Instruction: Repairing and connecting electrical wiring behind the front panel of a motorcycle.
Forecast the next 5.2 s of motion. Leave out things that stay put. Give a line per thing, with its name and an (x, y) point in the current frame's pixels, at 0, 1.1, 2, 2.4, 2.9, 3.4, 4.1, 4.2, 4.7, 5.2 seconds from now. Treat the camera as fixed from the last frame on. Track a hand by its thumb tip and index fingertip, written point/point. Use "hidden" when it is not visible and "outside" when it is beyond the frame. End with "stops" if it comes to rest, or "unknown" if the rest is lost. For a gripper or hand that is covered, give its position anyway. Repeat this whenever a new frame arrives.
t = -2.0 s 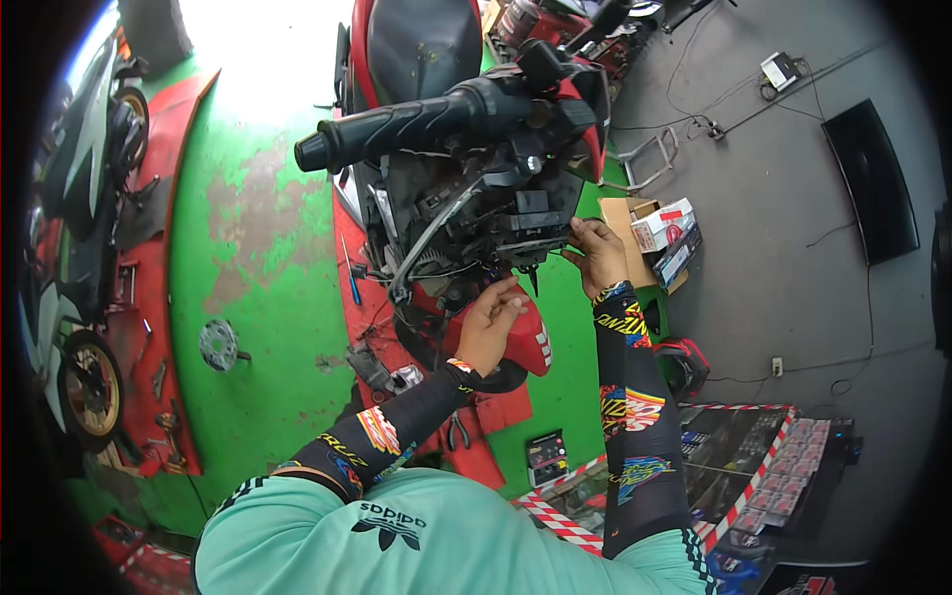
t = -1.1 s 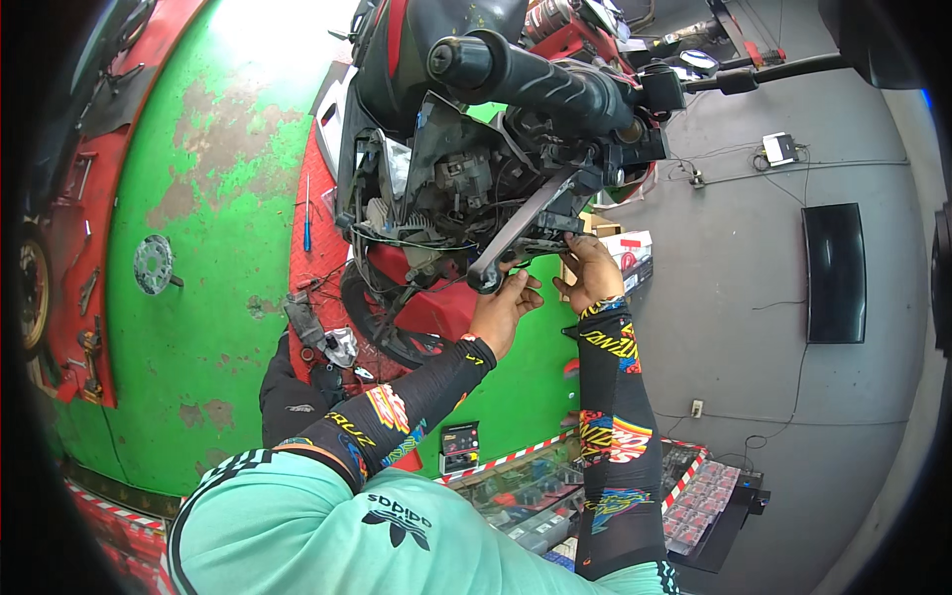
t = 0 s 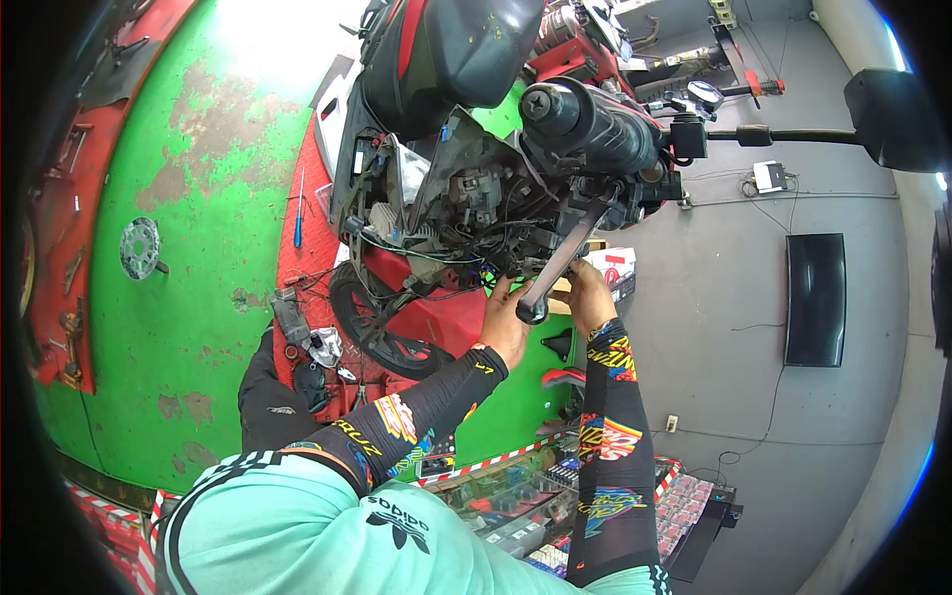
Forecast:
thin black wire: (556, 277) (553, 286) (449, 329) (417, 322) (430, 349) (411, 359) (435, 318) (443, 320) (424, 312) (477, 323)
left hand: (527, 283)/(527, 281) (522, 280)/(524, 289) (411, 352)/(415, 352) (374, 363)/(370, 333) (476, 298)/(472, 301) (438, 330)/(430, 328) (419, 304)/(417, 293) (407, 309)/(406, 306) (406, 326)/(407, 318) (393, 302)/(388, 294)
right hand: (572, 263)/(553, 256) (584, 259)/(576, 257) (504, 291)/(499, 275) (407, 374)/(404, 366) (403, 398)/(406, 385) (400, 409)/(400, 403) (398, 398)/(402, 392) (415, 406)/(411, 404) (377, 407)/(382, 397) (495, 412)/(495, 412)

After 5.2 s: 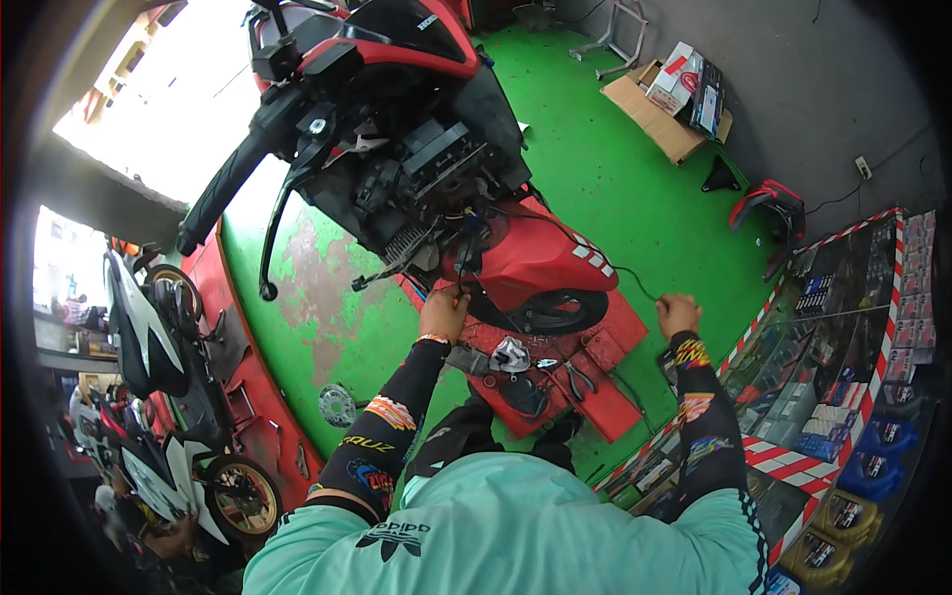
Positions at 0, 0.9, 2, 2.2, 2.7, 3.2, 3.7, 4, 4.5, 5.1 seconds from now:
thin black wire: (577, 241) (549, 223) (510, 171) (502, 174) (502, 181) (535, 202) (521, 209) (514, 203) (482, 210) (478, 221)
left hand: (466, 295)/(463, 292) (466, 281)/(459, 280) (424, 347)/(427, 341) (411, 355)/(414, 349) (384, 338)/(389, 332) (378, 340)/(384, 333) (368, 351)/(372, 344) (369, 339)/(374, 330) (384, 333)/(390, 324) (465, 250)/(465, 238)
right hand: (659, 305)/(662, 304) (597, 229)/(592, 226) (530, 145)/(524, 142) (497, 141)/(500, 147) (501, 144)/(507, 149) (539, 218)/(547, 199) (521, 224)/(527, 215) (520, 213)/(532, 194) (475, 231)/(492, 206) (484, 229)/(495, 211)

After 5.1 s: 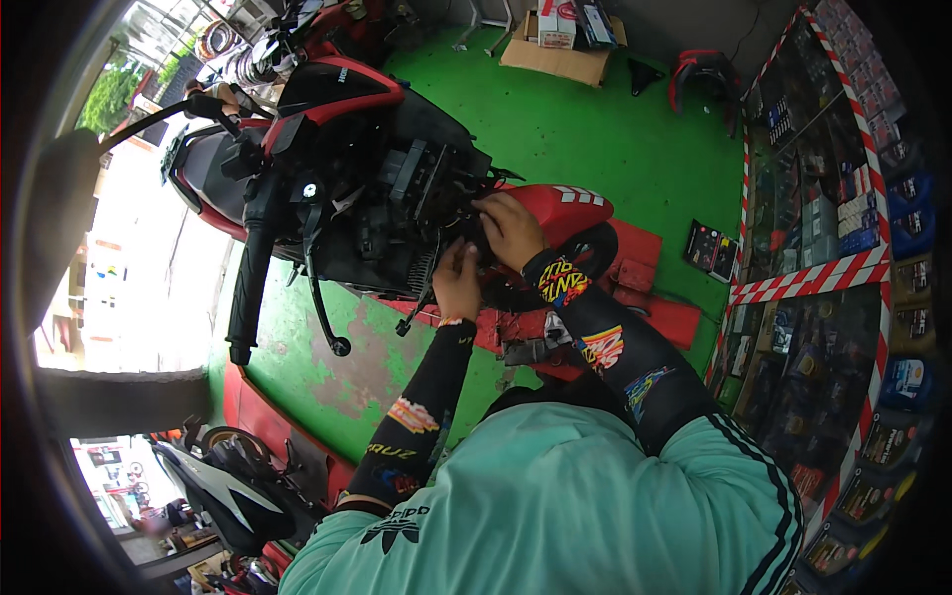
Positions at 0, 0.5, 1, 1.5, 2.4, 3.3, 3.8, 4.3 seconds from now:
thin black wire: (470, 217) (472, 215) (458, 222) (444, 220) (442, 220) (439, 219) (455, 214) (466, 209)
left hand: (474, 247)/(467, 239) (469, 225)/(473, 231) (455, 223)/(463, 234) (444, 226)/(456, 233) (438, 224)/(445, 230) (455, 303)/(441, 281) (459, 347)/(439, 330) (461, 392)/(438, 381)
right hand: (480, 220)/(480, 201) (474, 211)/(476, 205) (475, 240)/(466, 217) (464, 250)/(458, 216) (460, 226)/(460, 216) (453, 224)/(458, 218) (457, 227)/(461, 221) (468, 213)/(467, 204)

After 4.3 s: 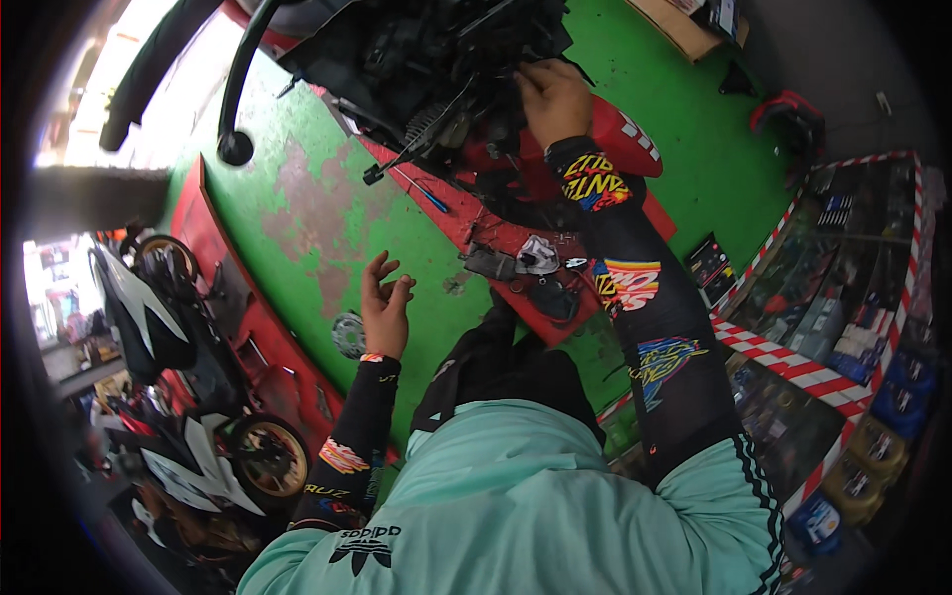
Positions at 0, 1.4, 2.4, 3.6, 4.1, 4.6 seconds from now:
thin black wire: (515, 74) (534, 67) (537, 120) hidden hidden hidden
wire harness with black connector: (390, 164) (390, 164) (390, 164) hidden hidden (433, 163)
left hand: (406, 279)/(386, 254) (427, 325)/(409, 311) (426, 338)/(405, 326) (421, 120)/(413, 106) (422, 168)/(429, 138) (449, 172)/(443, 133)
right hand: (517, 76)/(520, 67) (522, 63)/(541, 65) (578, 108)/(578, 108) (610, 396)/(606, 395) (562, 408)/(557, 410) (506, 184)/(494, 187)

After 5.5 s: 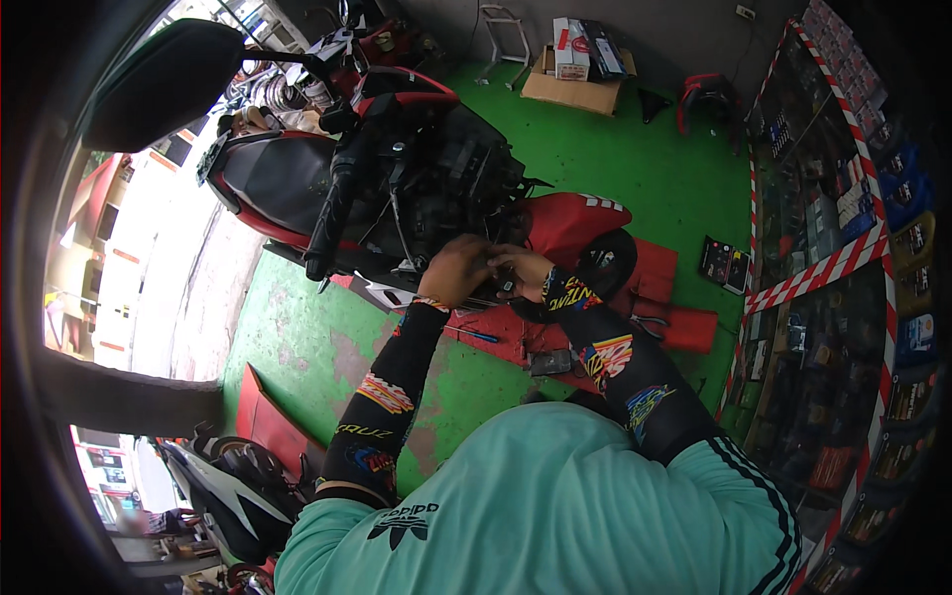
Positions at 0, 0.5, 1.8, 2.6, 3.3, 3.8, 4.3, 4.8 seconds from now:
wire harness with black connector: (497, 265) (502, 269) (538, 245) (540, 257) (538, 257) (534, 265) (525, 261) (526, 239)
right hand: (491, 259)/(484, 252) (502, 255)/(494, 253) (517, 245)/(514, 242) (543, 253)/(547, 250) (551, 250)/(551, 251) (544, 259)/(547, 260) (543, 251)/(547, 252) (543, 227)/(548, 228)

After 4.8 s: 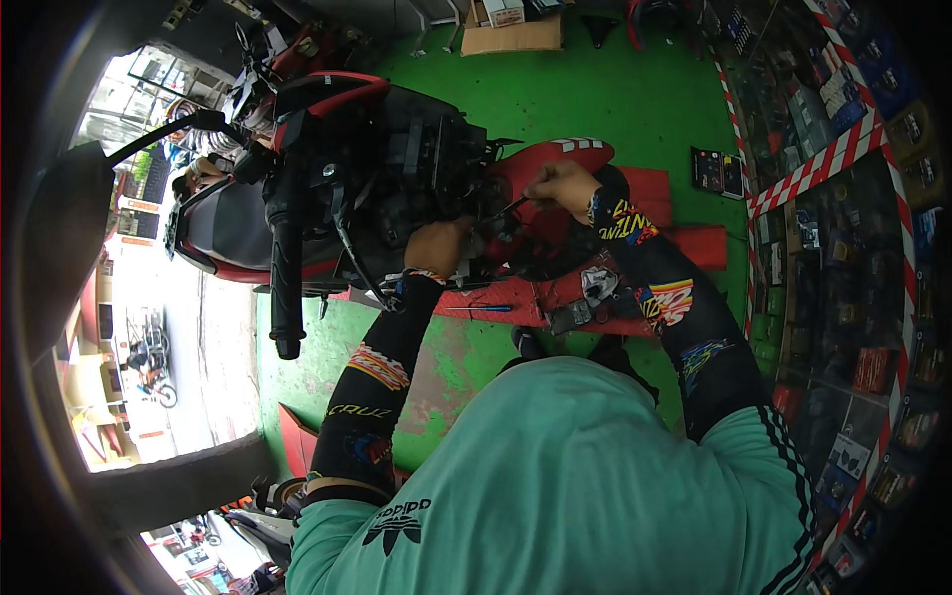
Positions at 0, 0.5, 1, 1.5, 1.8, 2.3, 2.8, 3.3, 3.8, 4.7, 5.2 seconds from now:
wire harness with black connector: (510, 205) (520, 223) (514, 235) (506, 229) (504, 237) (510, 236) (516, 235) (522, 233) (522, 221) stops
roll of black electrical tape: hidden hidden hidden hidden hidden (602, 317) (599, 320) (554, 321) (496, 269) (491, 233) (481, 226)
left hand: (464, 239)/(471, 225) (465, 237)/(470, 228) (458, 234)/(465, 226) (455, 239)/(460, 226) (448, 243)/(457, 228) (414, 241)/(413, 232) (416, 238)/(416, 226) (469, 234)/(467, 225) (472, 230)/(469, 225) (475, 224)/(475, 222) (469, 225)/(473, 217)
right hand: (525, 192)/(531, 191) (547, 220)/(549, 219) (529, 244)/(531, 240) (535, 232)/(535, 220) (627, 244)/(620, 243) (594, 339)/(601, 333) (593, 325)/(596, 327) (547, 327)/(550, 324) (495, 256)/(490, 253) (478, 230)/(480, 227) (475, 226)/(478, 220)

